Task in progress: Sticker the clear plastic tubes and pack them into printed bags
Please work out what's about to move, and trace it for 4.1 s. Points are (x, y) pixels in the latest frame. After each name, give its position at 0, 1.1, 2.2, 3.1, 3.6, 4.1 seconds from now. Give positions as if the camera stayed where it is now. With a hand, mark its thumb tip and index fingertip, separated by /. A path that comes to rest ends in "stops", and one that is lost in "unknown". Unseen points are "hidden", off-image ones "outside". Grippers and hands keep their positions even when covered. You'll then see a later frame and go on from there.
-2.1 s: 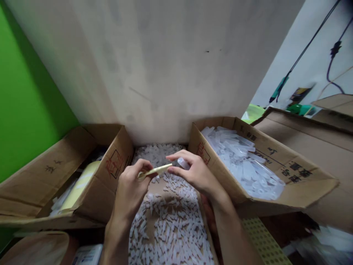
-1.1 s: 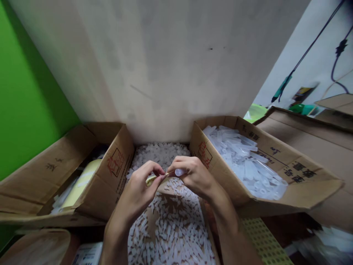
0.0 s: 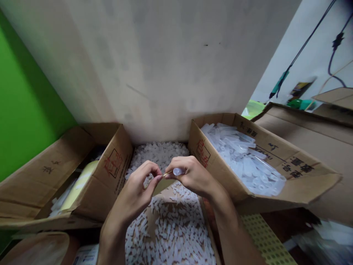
yellow sticker sheet: (162, 184) (160, 188) (161, 187) (164, 212) (166, 224) (166, 224)
clear plastic tube: (178, 172) (167, 177) (170, 175) hidden hidden hidden
left hand: (159, 175)/(161, 181) (163, 174)/(163, 179) (164, 173)/(162, 166) unknown
right hand: (167, 175)/(165, 179) (162, 176)/(163, 183) (161, 175)/(164, 183) (32, 234)/(27, 221) unknown

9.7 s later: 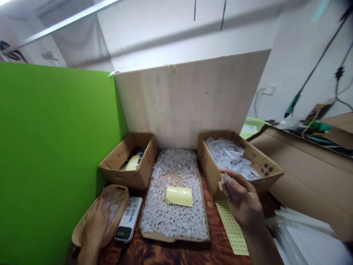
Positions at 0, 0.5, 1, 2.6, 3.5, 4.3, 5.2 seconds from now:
yellow sticker sheet: (179, 196) (179, 196) (179, 196) (179, 196) (182, 194) (179, 158) (180, 161)
clear plastic tube: (229, 185) (212, 150) (198, 154) (187, 154) (194, 150) (191, 158) (191, 160)
small translucent tube cap: hidden hidden hidden (180, 156) (187, 150) hidden hidden
left hand: (106, 203)/(108, 201) (179, 166)/(181, 169) (192, 166)/(196, 165) (181, 151)/(183, 163) (179, 193)/(179, 186) (178, 161)/(179, 159) (180, 159)/(182, 160)
right hand: (232, 179)/(224, 172) (206, 145)/(206, 145) (193, 152)/(192, 152) (187, 153)/(188, 154) (189, 150)/(189, 149) (182, 158)/(181, 158) (187, 161)/(181, 159)

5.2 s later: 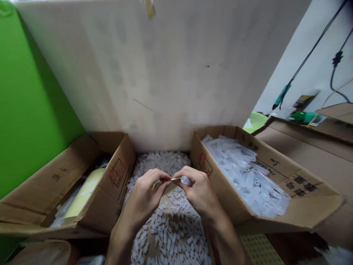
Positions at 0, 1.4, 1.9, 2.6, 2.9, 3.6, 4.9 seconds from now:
yellow sticker sheet: (167, 184) (167, 182) (170, 181) (172, 181) (170, 184) (168, 186) (168, 195)
clear plastic tube: (186, 180) (188, 180) (190, 179) (188, 178) (186, 179) (186, 177) (178, 183)

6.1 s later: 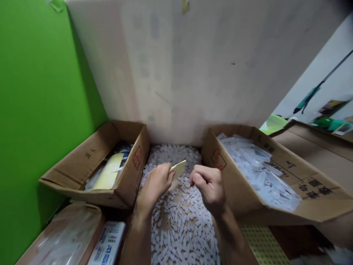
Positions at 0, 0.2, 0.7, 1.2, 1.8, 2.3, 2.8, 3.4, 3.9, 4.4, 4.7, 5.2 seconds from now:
yellow sticker sheet: (176, 172) (176, 171) (170, 179) (185, 214) (188, 223) stops
clear plastic tube: hidden hidden hidden hidden (224, 167) (196, 169) (197, 172) (195, 165) (197, 165) (198, 164) (200, 164) (202, 165)
small white plastic piece: hidden hidden hidden hidden hidden hidden (183, 174) (185, 162) (188, 162) (190, 161) (192, 160) (195, 162)
left hand: (172, 173)/(172, 178) (174, 174)/(173, 178) (171, 175)/(172, 177) (181, 197)/(186, 196) (182, 189)/(184, 190) (182, 195)/(185, 193) (182, 177)/(184, 177) (184, 159)/(183, 160) (187, 162)/(184, 159) (173, 172)/(172, 175) (171, 176)/(170, 176) (181, 163)/(181, 160)
right hand: (192, 174)/(193, 189) (148, 192)/(157, 210) (200, 161)/(191, 157) unknown

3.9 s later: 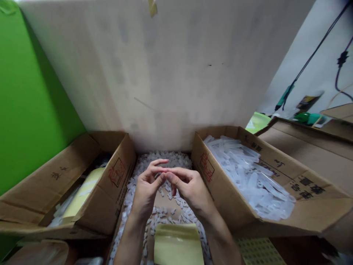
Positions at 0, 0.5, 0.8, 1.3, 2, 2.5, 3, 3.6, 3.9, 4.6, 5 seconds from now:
yellow sticker sheet: (178, 245) (178, 245) (178, 245) (178, 245) (178, 245) (178, 245) (178, 245) (180, 245) (172, 187) (169, 176) (166, 179)
clear plastic tube: (180, 175) (182, 173) (184, 173) (186, 174) (183, 176) (185, 175) (186, 176) (195, 165) (199, 164) (193, 174) (191, 178)
small white plastic piece: (170, 172) (173, 172) (175, 170) (178, 171) hidden hidden hidden hidden hidden hidden hidden
small translucent tube cap: hidden hidden hidden (164, 171) (169, 176) (172, 176) (173, 177) (183, 170) hidden hidden hidden
left hand: (167, 173)/(166, 170) (160, 184)/(160, 186) (160, 188)/(158, 187) (164, 173)/(165, 171) (167, 177)/(172, 177) (173, 176)/(173, 181) (172, 177)/(173, 181) (178, 241)/(177, 229) (166, 193)/(167, 193) (168, 180)/(168, 182) (170, 179)/(170, 183)
right hand: (164, 173)/(159, 175) (171, 172)/(173, 177) (175, 171)/(176, 177) (177, 171)/(179, 178) (175, 173)/(174, 173) (176, 172)/(180, 177) (177, 171)/(181, 178) (186, 161)/(187, 164) (190, 160)/(189, 168) (177, 172)/(177, 177) (173, 176)/(171, 175)

